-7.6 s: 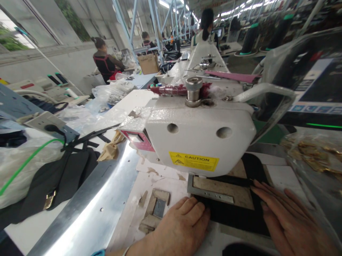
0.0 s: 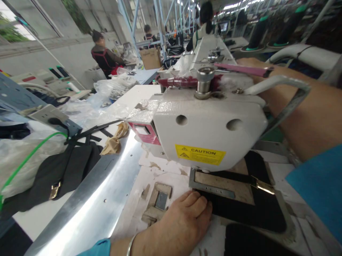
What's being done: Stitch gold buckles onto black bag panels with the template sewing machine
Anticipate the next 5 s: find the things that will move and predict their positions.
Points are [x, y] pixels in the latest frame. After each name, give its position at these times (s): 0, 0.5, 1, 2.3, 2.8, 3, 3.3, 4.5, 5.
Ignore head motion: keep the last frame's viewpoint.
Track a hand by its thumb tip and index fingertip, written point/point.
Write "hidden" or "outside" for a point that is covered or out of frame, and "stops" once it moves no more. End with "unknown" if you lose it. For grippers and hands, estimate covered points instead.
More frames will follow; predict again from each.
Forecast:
black bag panel with gold buckle: [240, 195] [240, 192] [237, 192] [236, 190] [235, 190] [236, 190] [237, 188] [243, 191] [243, 189]
left hand: [210, 219]/[213, 205] [201, 213]/[206, 202] [203, 209]/[204, 202] [205, 214]/[205, 208] [203, 214]/[206, 206] [204, 215]/[206, 207] [205, 216]/[206, 209] [210, 216]/[208, 207] [209, 216]/[209, 204]

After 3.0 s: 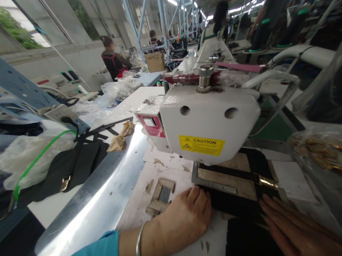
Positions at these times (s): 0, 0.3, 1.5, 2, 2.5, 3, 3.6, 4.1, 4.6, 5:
black bag panel with gold buckle: [237, 186] [239, 183] [243, 185] [244, 183] [245, 183] [244, 183] [244, 183] [244, 183] [236, 187] [237, 188]

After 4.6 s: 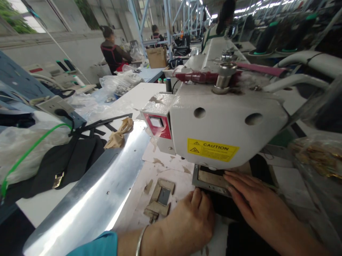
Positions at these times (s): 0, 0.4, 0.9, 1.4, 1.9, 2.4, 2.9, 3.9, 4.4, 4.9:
black bag panel with gold buckle: [238, 192] [239, 192] [238, 192] [237, 188] [242, 184] [250, 196] [248, 193] [239, 188] [242, 186] [244, 193]
left hand: [209, 215]/[209, 205] [210, 214]/[209, 202] [210, 213]/[210, 201] [206, 212]/[208, 201] [203, 210]/[208, 200] [159, 180]/[161, 177] [158, 175]/[159, 172] [216, 236]/[222, 234] [215, 236]/[221, 233] [135, 144]/[131, 123]
right hand: [228, 186]/[219, 176] [241, 189]/[229, 178] [242, 202]/[233, 182] [246, 197]/[237, 182] [216, 173]/[211, 171] [240, 229]/[226, 206] [237, 232]/[227, 208] [265, 184]/[257, 179] [253, 208]/[239, 193] [224, 224]/[210, 206]

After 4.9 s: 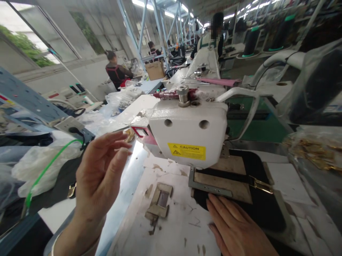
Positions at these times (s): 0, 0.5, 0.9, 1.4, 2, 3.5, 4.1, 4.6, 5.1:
black bag panel with gold buckle: [235, 191] [236, 192] [236, 191] [230, 189] [210, 186] [210, 185] [206, 185] [208, 185] outside
left hand: [126, 151]/[122, 135] [143, 136]/[143, 118] [142, 134]/[142, 119] [144, 137]/[141, 120] [144, 136]/[140, 122] [127, 141]/[125, 126] [180, 203]/[180, 205] [183, 199]/[184, 200] unknown
right hand: [216, 221]/[205, 206] [216, 221]/[204, 206] [216, 224]/[205, 205] [211, 221]/[201, 202] [193, 215]/[187, 199] [190, 216]/[186, 199] [237, 246]/[224, 224] outside/[251, 246] outside

